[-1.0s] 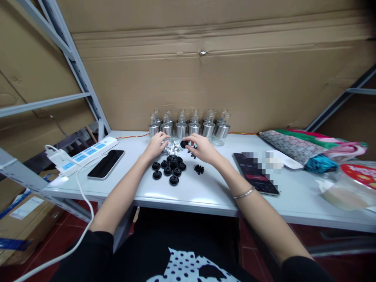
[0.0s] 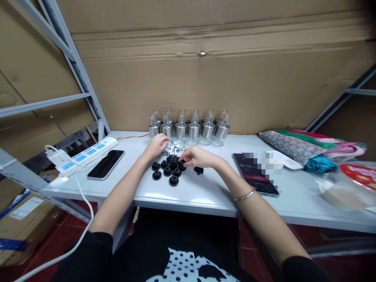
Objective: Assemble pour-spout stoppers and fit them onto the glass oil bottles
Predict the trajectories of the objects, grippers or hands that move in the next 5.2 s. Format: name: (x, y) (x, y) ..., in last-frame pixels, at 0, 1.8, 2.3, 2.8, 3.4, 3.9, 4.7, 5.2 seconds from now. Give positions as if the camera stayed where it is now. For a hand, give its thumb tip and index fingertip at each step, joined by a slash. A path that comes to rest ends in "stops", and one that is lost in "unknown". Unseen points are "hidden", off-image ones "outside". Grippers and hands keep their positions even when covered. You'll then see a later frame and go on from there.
silver pour spout: hidden hidden hidden hidden hidden (174, 153) (172, 148) (180, 145)
left hand: (168, 142)/(171, 142) (145, 130)/(151, 131) (146, 129)/(149, 128) (145, 129)/(150, 128) (174, 145)/(177, 144) (170, 151)/(179, 154) (174, 150)/(175, 150) (179, 145)/(179, 146)
right hand: (185, 165)/(179, 163) (212, 134)/(212, 128) unknown

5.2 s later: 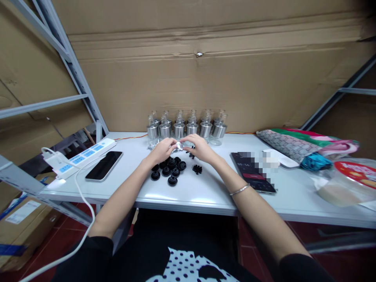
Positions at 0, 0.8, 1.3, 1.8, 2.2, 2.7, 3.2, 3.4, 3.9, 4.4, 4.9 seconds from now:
small black plastic insert: hidden hidden hidden hidden hidden (192, 160) (189, 143) (190, 140) (188, 143) (188, 143) hidden
left hand: (177, 145)/(177, 146) (178, 144)/(181, 143) (179, 150)/(181, 151) stops
right hand: (183, 149)/(178, 143) (181, 148)/(180, 147) (184, 145)/(185, 149) (197, 164)/(196, 163) (195, 163)/(193, 163) (193, 159)/(192, 162) (188, 143)/(190, 145) (188, 140)/(191, 141) (187, 144)/(190, 140) (187, 140)/(189, 137) (186, 140)/(188, 137)

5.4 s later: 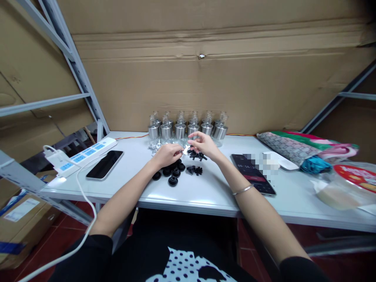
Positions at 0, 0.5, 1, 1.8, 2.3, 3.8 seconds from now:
silver pour spout: (186, 150) (186, 149) (186, 148) (184, 145) (188, 145) (193, 146)
left hand: (179, 153)/(183, 153) (180, 153)/(183, 153) (181, 151)/(183, 152) (180, 148)/(181, 150) (185, 155)/(183, 154) (178, 143)/(179, 145)
right hand: (187, 142)/(189, 138) (186, 142)/(189, 139) (187, 138)/(188, 138) (186, 134)/(184, 143) (191, 129)/(187, 142) (190, 133)/(188, 141)

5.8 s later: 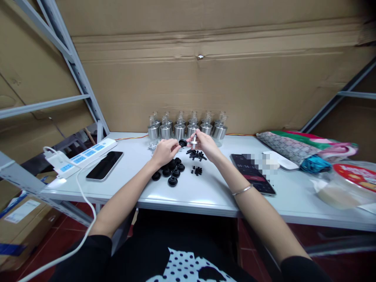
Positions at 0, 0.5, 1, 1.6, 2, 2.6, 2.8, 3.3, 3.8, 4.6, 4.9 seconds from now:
silver pour spout: (194, 141) (190, 138) (190, 138) (189, 140) (189, 140) (183, 142) (179, 139) (181, 140) stops
left hand: (180, 147)/(177, 150) (181, 146)/(178, 151) (181, 146)/(178, 150) (181, 145)/(179, 149) (181, 147)/(181, 145) (178, 151)/(183, 141) (176, 149)/(180, 140) (179, 151)/(180, 144) stops
right hand: (194, 127)/(192, 137) (196, 126)/(193, 133) (197, 125)/(193, 134) (194, 127)/(192, 137) (193, 128)/(190, 137) (182, 143)/(182, 136) (180, 149)/(180, 139) (181, 151)/(182, 142) (181, 151)/(181, 143) (182, 150)/(183, 144) (183, 149)/(184, 144)

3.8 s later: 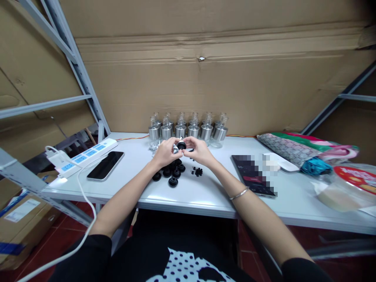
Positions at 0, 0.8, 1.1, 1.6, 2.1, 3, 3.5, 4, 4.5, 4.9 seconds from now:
left hand: (179, 151)/(181, 144) (179, 150)/(182, 144) (180, 149)/(182, 144) (181, 148)/(183, 141) (179, 150)/(181, 144) (179, 154)/(180, 147) (179, 153)/(179, 149) (180, 148)/(183, 142) (182, 147)/(182, 142) (180, 142)/(178, 137)

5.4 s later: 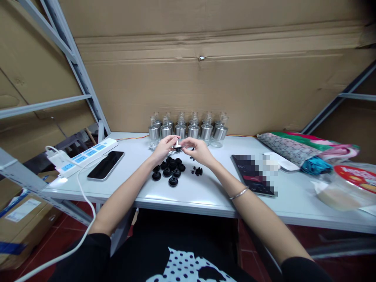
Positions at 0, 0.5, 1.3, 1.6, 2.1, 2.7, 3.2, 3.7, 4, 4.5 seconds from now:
black spout flip lid: hidden hidden (195, 154) (194, 154) (194, 155) (190, 142) (182, 139) (181, 140) stops
left hand: (179, 138)/(180, 139) (176, 134)/(172, 139) (176, 138)/(173, 136) (177, 138)/(175, 137) (179, 140)/(177, 139) (182, 143)/(183, 141) (182, 143)/(182, 140) (182, 143)/(182, 141) (181, 143)/(181, 137) (180, 141)/(179, 137)
right hand: (182, 149)/(180, 147) (196, 149)/(193, 149) (194, 156)/(191, 157) (191, 157)/(189, 158) (193, 158)/(191, 158) (192, 140)/(188, 140) (185, 142)/(185, 140) (184, 143)/(183, 142) (183, 144)/(182, 143) (186, 142)/(184, 143)

